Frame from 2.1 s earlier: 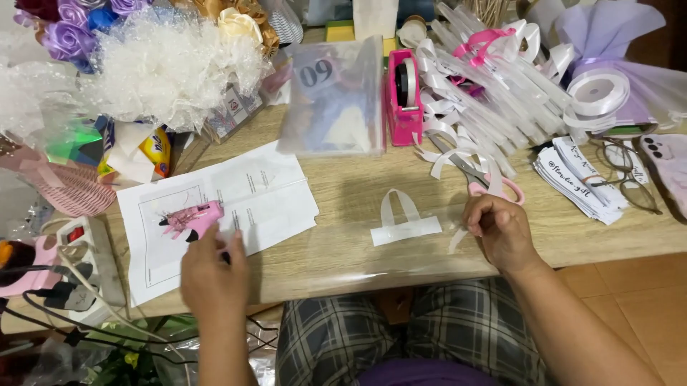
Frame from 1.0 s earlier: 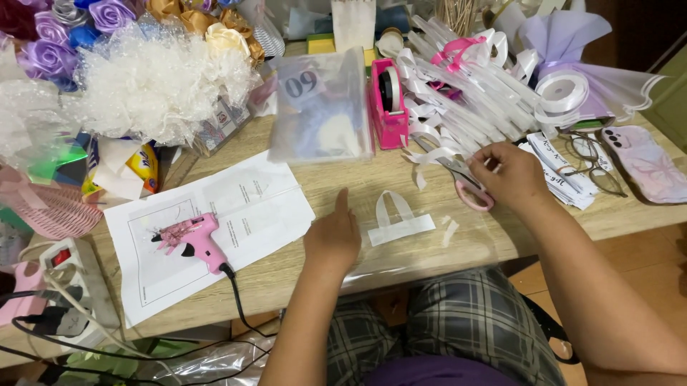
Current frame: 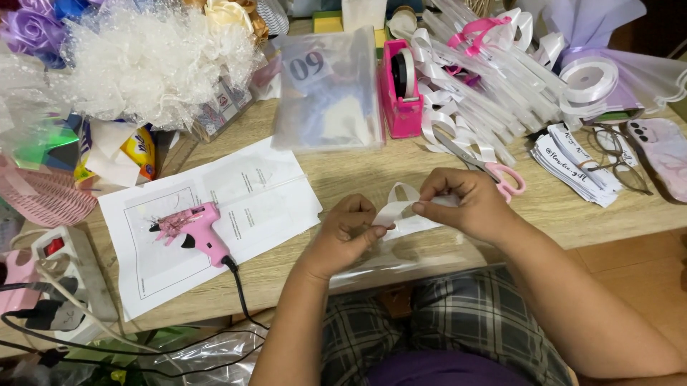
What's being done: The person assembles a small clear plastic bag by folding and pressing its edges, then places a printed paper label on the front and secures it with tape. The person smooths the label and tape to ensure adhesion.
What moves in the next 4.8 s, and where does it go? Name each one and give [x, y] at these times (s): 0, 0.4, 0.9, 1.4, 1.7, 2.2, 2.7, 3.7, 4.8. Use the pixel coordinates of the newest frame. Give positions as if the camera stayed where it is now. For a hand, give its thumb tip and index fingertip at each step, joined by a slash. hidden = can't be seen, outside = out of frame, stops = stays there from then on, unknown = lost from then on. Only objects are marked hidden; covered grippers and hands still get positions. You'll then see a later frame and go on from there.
short white satin ribbon strip: [398, 209] [403, 212] [406, 210] [405, 206] [400, 196] [398, 191] stops
left hand: [389, 228]/[382, 231] [384, 228]/[384, 223] [384, 231]/[382, 222] [384, 228]/[380, 222] [384, 226]/[380, 211] [383, 226]/[378, 201] [379, 225]/[378, 204] stops
right hand: [418, 208]/[420, 203] [434, 215]/[427, 206] [436, 217]/[431, 209] [431, 216]/[429, 211] [424, 212]/[424, 204] [424, 212]/[423, 204] [421, 215]/[425, 209] [430, 231]/[420, 224] [393, 216]/[400, 217]

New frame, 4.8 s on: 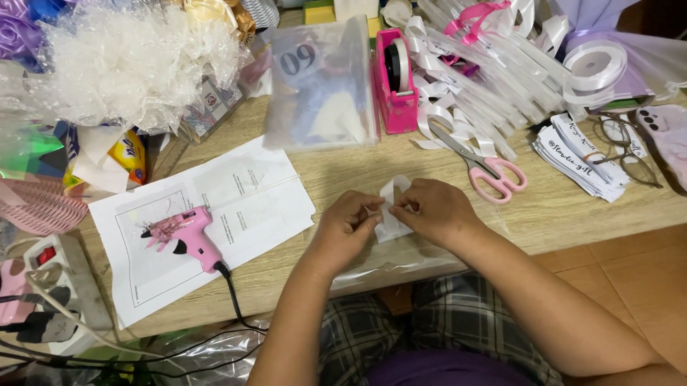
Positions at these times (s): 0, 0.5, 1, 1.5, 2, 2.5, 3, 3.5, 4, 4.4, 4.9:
left hand: [380, 217]/[381, 201] [380, 218]/[382, 210] [380, 219]/[382, 210] [380, 215]/[386, 207] [379, 214]/[387, 208] [370, 211]/[383, 198] [374, 208]/[383, 198] [375, 208]/[382, 195] [387, 210]/[385, 197] [408, 237]/[389, 210] [397, 243]/[391, 211]
right hand: [394, 209]/[401, 210] [396, 206]/[403, 206] [398, 207]/[402, 203] [386, 250]/[393, 215] [378, 263]/[393, 211] [379, 256]/[394, 205] [380, 258]/[394, 205] [415, 247]/[430, 187] [406, 263]/[414, 208] [409, 267]/[424, 200] [412, 274]/[438, 200]

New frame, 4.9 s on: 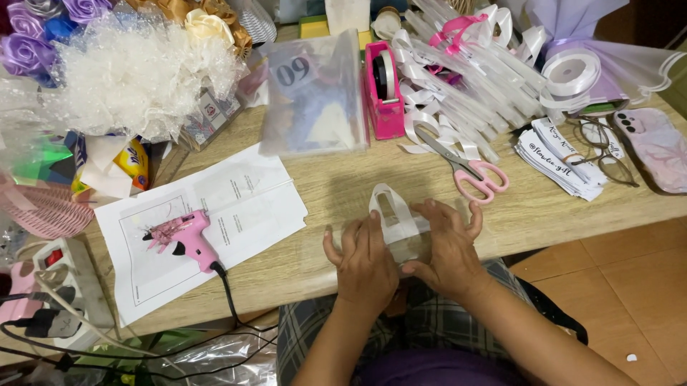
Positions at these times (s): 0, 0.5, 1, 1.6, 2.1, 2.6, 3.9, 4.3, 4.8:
short white satin ribbon strip: [382, 189] [380, 172] stops
left hand: [381, 243]/[375, 212] [367, 234]/[355, 202] [389, 233]/[373, 204] [393, 233]/[372, 204] [394, 235]/[378, 217] [396, 231]/[375, 216] [383, 226]/[375, 210] [381, 231]/[370, 202] [378, 233]/[370, 202]
right hand: [396, 272]/[420, 202] [439, 211]/[455, 155] [392, 262]/[409, 189] [392, 258]/[406, 189] [386, 251]/[406, 211] [386, 247]/[409, 213] [387, 252]/[404, 202] [394, 244]/[408, 181] [394, 247]/[403, 187]

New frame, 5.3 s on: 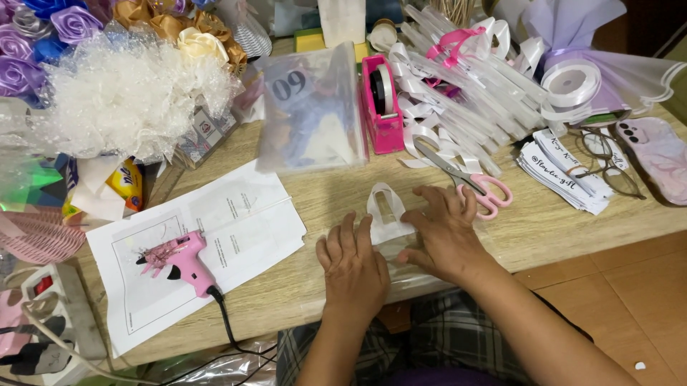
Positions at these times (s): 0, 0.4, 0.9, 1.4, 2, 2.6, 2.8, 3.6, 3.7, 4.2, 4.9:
right hand: [398, 261]/[404, 226] [400, 266]/[405, 209] [397, 274]/[397, 207] [399, 276]/[405, 202] [408, 278]/[411, 198] [399, 281]/[401, 209] [404, 279]/[404, 207] [408, 278]/[404, 208] [397, 284]/[396, 222] [391, 289]/[381, 224] [377, 275]/[380, 213]

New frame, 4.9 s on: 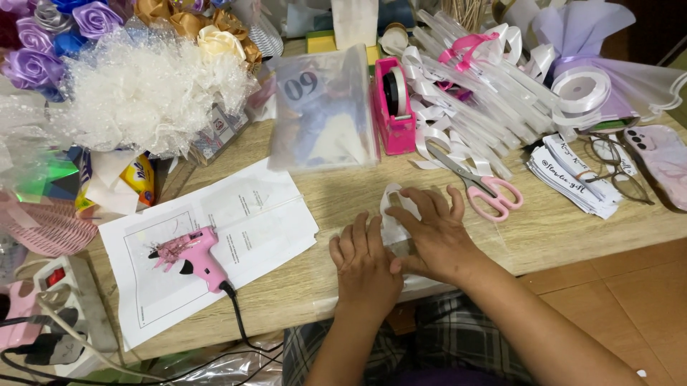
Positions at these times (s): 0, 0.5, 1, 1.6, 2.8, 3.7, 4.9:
left hand: [389, 259]/[376, 220] [386, 252]/[375, 218] [386, 250]/[379, 216] [389, 255]/[393, 233] [387, 251]/[389, 233] [388, 253]/[382, 220] [391, 259]/[382, 220]
right hand: [387, 272]/[390, 211] [392, 279]/[394, 211] [419, 266]/[428, 201] [408, 254]/[415, 221] [413, 272]/[420, 221] [413, 268]/[413, 204] [401, 277]/[402, 233]

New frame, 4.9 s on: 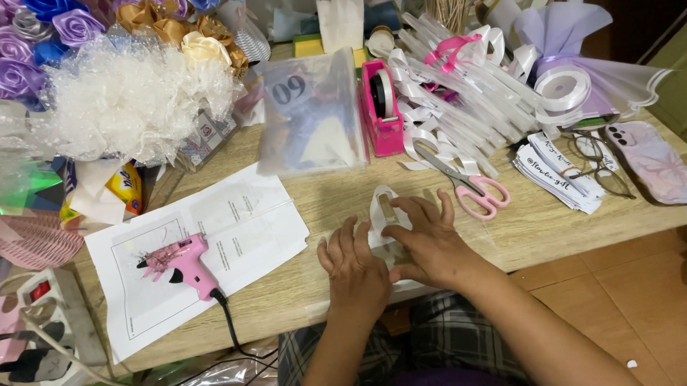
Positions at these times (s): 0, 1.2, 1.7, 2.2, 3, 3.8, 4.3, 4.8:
left hand: [377, 264]/[366, 226] [372, 266]/[368, 230] [360, 262]/[356, 228] [364, 266]/[365, 228] [390, 259]/[373, 233] stops
right hand: [386, 283]/[386, 238] [398, 265]/[399, 222] unknown

